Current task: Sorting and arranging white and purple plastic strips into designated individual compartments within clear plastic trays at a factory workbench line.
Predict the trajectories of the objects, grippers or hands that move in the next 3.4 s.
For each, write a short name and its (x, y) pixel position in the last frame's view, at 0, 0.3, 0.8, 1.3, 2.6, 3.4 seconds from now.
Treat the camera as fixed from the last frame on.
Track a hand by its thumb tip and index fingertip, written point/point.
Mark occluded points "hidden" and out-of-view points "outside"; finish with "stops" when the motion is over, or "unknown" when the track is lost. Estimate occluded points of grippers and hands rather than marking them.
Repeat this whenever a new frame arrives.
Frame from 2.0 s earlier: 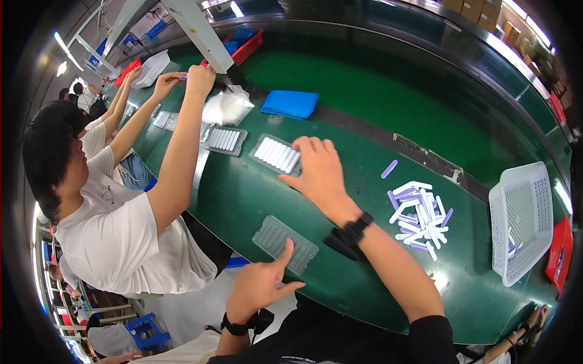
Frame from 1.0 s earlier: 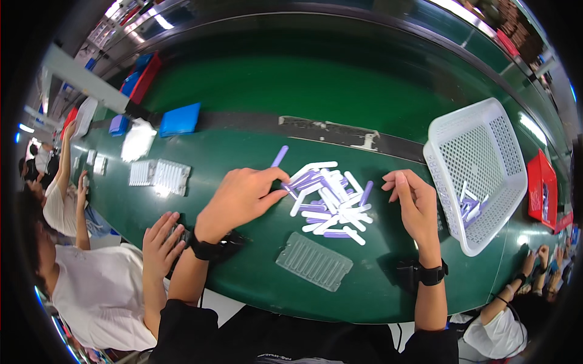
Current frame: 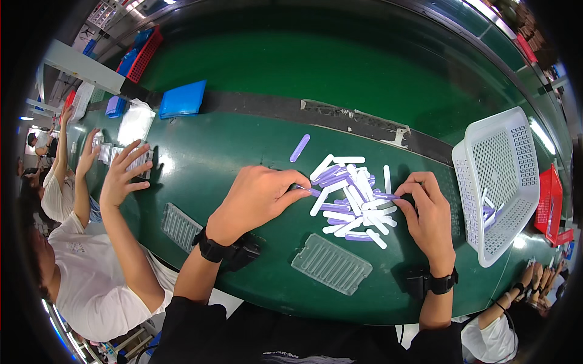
purple and white strip: (308, 190) (309, 190) (300, 189) (289, 163) (323, 253) (332, 246)
purple and white strip: (386, 197) (384, 195) (388, 189) (388, 191) hidden (340, 246)
left hand: (306, 196)/(306, 184) (306, 192)/(304, 185) (296, 189)/(292, 182) (280, 175)/(272, 173) (309, 278)/(320, 262) (321, 265)/(328, 247)
right hand: (398, 202)/(404, 194) (399, 202)/(407, 196) (403, 199)/(408, 195) (403, 192)/(401, 193) (332, 282)/(330, 254) (353, 270)/(342, 256)

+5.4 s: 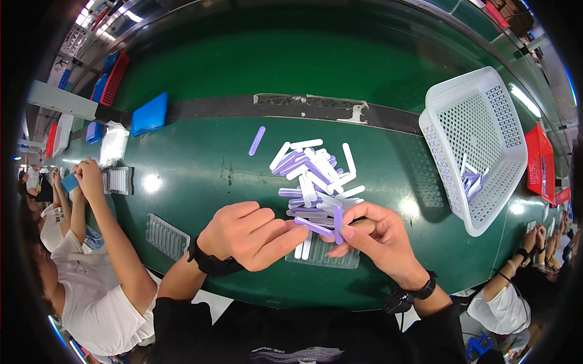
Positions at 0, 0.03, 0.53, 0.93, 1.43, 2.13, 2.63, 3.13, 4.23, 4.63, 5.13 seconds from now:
clear slotted plastic tray: (323, 248) (323, 248) (323, 248) (323, 248) (323, 248) (323, 248) (319, 244) (299, 247) stops
purple and white strip: (314, 227) (314, 226) (314, 227) (315, 223) (315, 230) (314, 238) (280, 241) stops
purple and white strip: (338, 225) (339, 225) (342, 225) (345, 219) (345, 235) (332, 236) (304, 248) stops
left hand: (284, 226)/(300, 223) (283, 226)/(299, 223) (283, 225)/(300, 224) (292, 216)/(296, 212) (309, 245)/(314, 238) (304, 266)/(315, 238) (305, 242)/(301, 234) (289, 208)/(280, 203) (306, 213)/(314, 216) stops
right hand: (343, 231)/(338, 227) (344, 231)/(338, 227) (346, 234)/(342, 226) (348, 225)/(344, 217) (348, 240)/(342, 233) (336, 266)/(335, 248) (344, 266)/(330, 257) (312, 268)/(311, 259) (336, 234)/(338, 225) (335, 229)/(338, 217) (338, 224)/(340, 212)

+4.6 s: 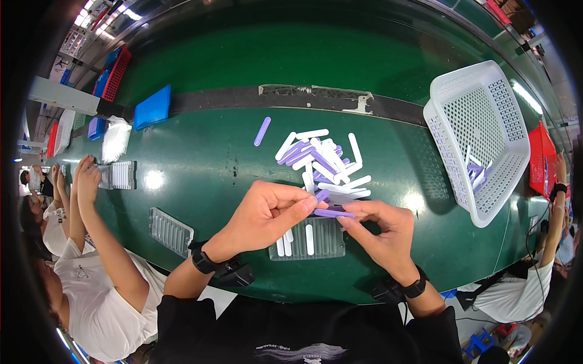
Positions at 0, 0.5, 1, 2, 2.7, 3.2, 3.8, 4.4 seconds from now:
purple and white strip: (290, 234) (290, 234) (290, 234) hidden (293, 228) (288, 245) stops
purple and white strip: (320, 197) (318, 198) (300, 194) (301, 236) (297, 245) stops
purple and white strip: (333, 214) (338, 208) (336, 205) (321, 235) (316, 241) (312, 245) stops
purple and white strip: hidden hidden hidden hidden hidden (348, 194) (357, 226) (355, 240)
left hand: (313, 204)/(323, 208) (309, 206)/(319, 207) (294, 197)/(299, 194) (310, 239)/(303, 221) (292, 262)/(292, 239) (309, 201)/(293, 195) (297, 211)/(310, 215) (301, 222)/(315, 231)
right hand: (342, 220)/(345, 207) (344, 215)/(347, 203) (346, 211)/(349, 205) (326, 223)/(322, 217) (339, 261)/(327, 252) (350, 199)/(354, 193) (361, 214)/(356, 207) (365, 231)/(365, 225)

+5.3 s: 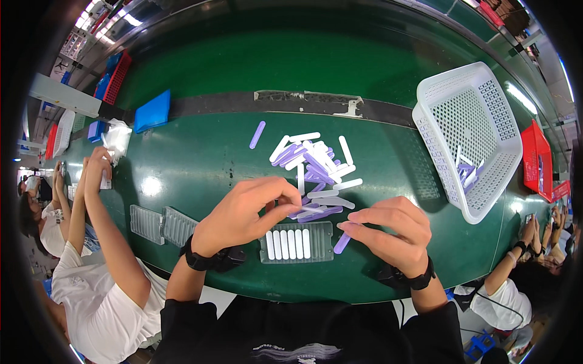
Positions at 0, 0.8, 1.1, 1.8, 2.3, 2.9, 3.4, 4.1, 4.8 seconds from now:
clear slotted plastic tray: (296, 243) (296, 243) (296, 243) (293, 240) (183, 170) (141, 162) stops
clear slotted plastic tray: (182, 228) (182, 228) (182, 228) (182, 228) (182, 228) (174, 235) (282, 240) (288, 238) (288, 238)
purple and white strip: (301, 204) (321, 224) (313, 235) (320, 239) hidden hidden hidden hidden hidden
purple and white strip: (343, 241) (328, 232) (323, 231) (327, 240) hidden hidden hidden hidden hidden
purple and white strip: (258, 135) (258, 135) (258, 135) (258, 135) (258, 135) (258, 135) (258, 135) (269, 141) (268, 149)
left hand: (294, 213)/(296, 206) (306, 244)/(319, 227) (303, 267)/(309, 235) (304, 262)/(316, 249) (183, 228)/(165, 217) (227, 260)/(180, 220) (297, 248)/(271, 236) (262, 149)/(258, 147) (257, 154)/(251, 154)
right hand: (359, 233)/(349, 224) (322, 260)/(327, 246) (338, 267)/(323, 247) (320, 256)/(322, 224) (206, 187)/(199, 151) (203, 181)/(209, 145) (353, 149)/(360, 146) (324, 183)/(337, 176) (329, 171)/(334, 175)

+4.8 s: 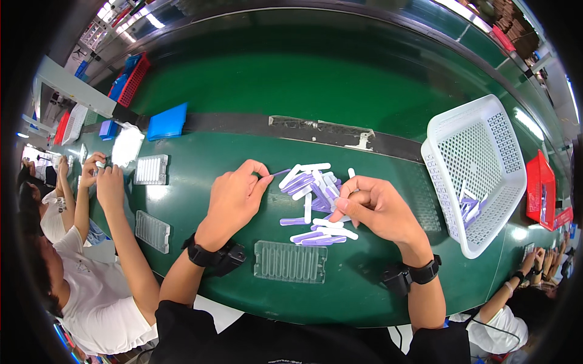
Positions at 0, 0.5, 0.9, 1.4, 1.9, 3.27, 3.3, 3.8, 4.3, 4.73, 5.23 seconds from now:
purple and white strip: (280, 173) (284, 187) (286, 240) (303, 254) (301, 263) stops
purple and white strip: (333, 213) (343, 192) (323, 249) (318, 250) (315, 265) stops
purple and white strip: (292, 221) (292, 221) (292, 221) (292, 221) (292, 221) (298, 215) (297, 216) (289, 254) (298, 253) (293, 262) (293, 262)
purple and white strip: hidden hidden hidden hidden (339, 231) (363, 222) (362, 223) (322, 255) (311, 259) (308, 264) (308, 264)
left hand: (268, 177)/(262, 176) (287, 191)/(286, 192) (277, 247)/(282, 239) (299, 283)/(304, 261) (298, 239)/(297, 229) (286, 220)/(280, 219) (284, 220)/(278, 219) (278, 270)/(282, 260) (295, 283)/(293, 259) (296, 265)/(294, 251) (285, 224)/(281, 216)
right hand: (337, 201)/(342, 205) (345, 197)/(350, 200) (330, 254)/(336, 248) (321, 281)/(319, 263) (351, 241)/(350, 235) (369, 223)/(372, 221) (368, 223)/(370, 222) (330, 257)/(339, 257) (315, 280)/(316, 265) (319, 287)/(318, 280) (356, 234)/(359, 231)

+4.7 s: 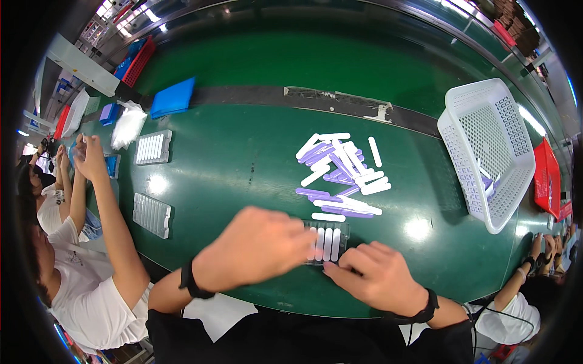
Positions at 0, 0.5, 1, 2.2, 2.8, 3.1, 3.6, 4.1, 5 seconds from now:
purple and white strip: (322, 198) (309, 198) (321, 200) (293, 234) (294, 234) (298, 239) (294, 243) stops
purple and white strip: (357, 214) (356, 214) (359, 215) (334, 237) (307, 234) (305, 237) (302, 243) stops
purple and white strip: hidden hidden hidden hidden hidden hidden (347, 180) (333, 196) (350, 192)
left hand: (311, 247)/(308, 231) (297, 202)/(293, 193) (295, 201)/(291, 194) (298, 230)/(299, 219) (287, 268)/(290, 237) (281, 267)/(291, 247) (312, 198)/(304, 190) (308, 204)/(300, 206) (305, 205)/(304, 197)
right hand: (336, 272)/(336, 263) (375, 211)/(378, 208) (370, 219)/(375, 213) (337, 231)/(338, 225) (324, 267)/(315, 245) (329, 258)/(323, 251) (352, 197)/(350, 189) (331, 217)/(327, 193) (360, 183)/(361, 187)

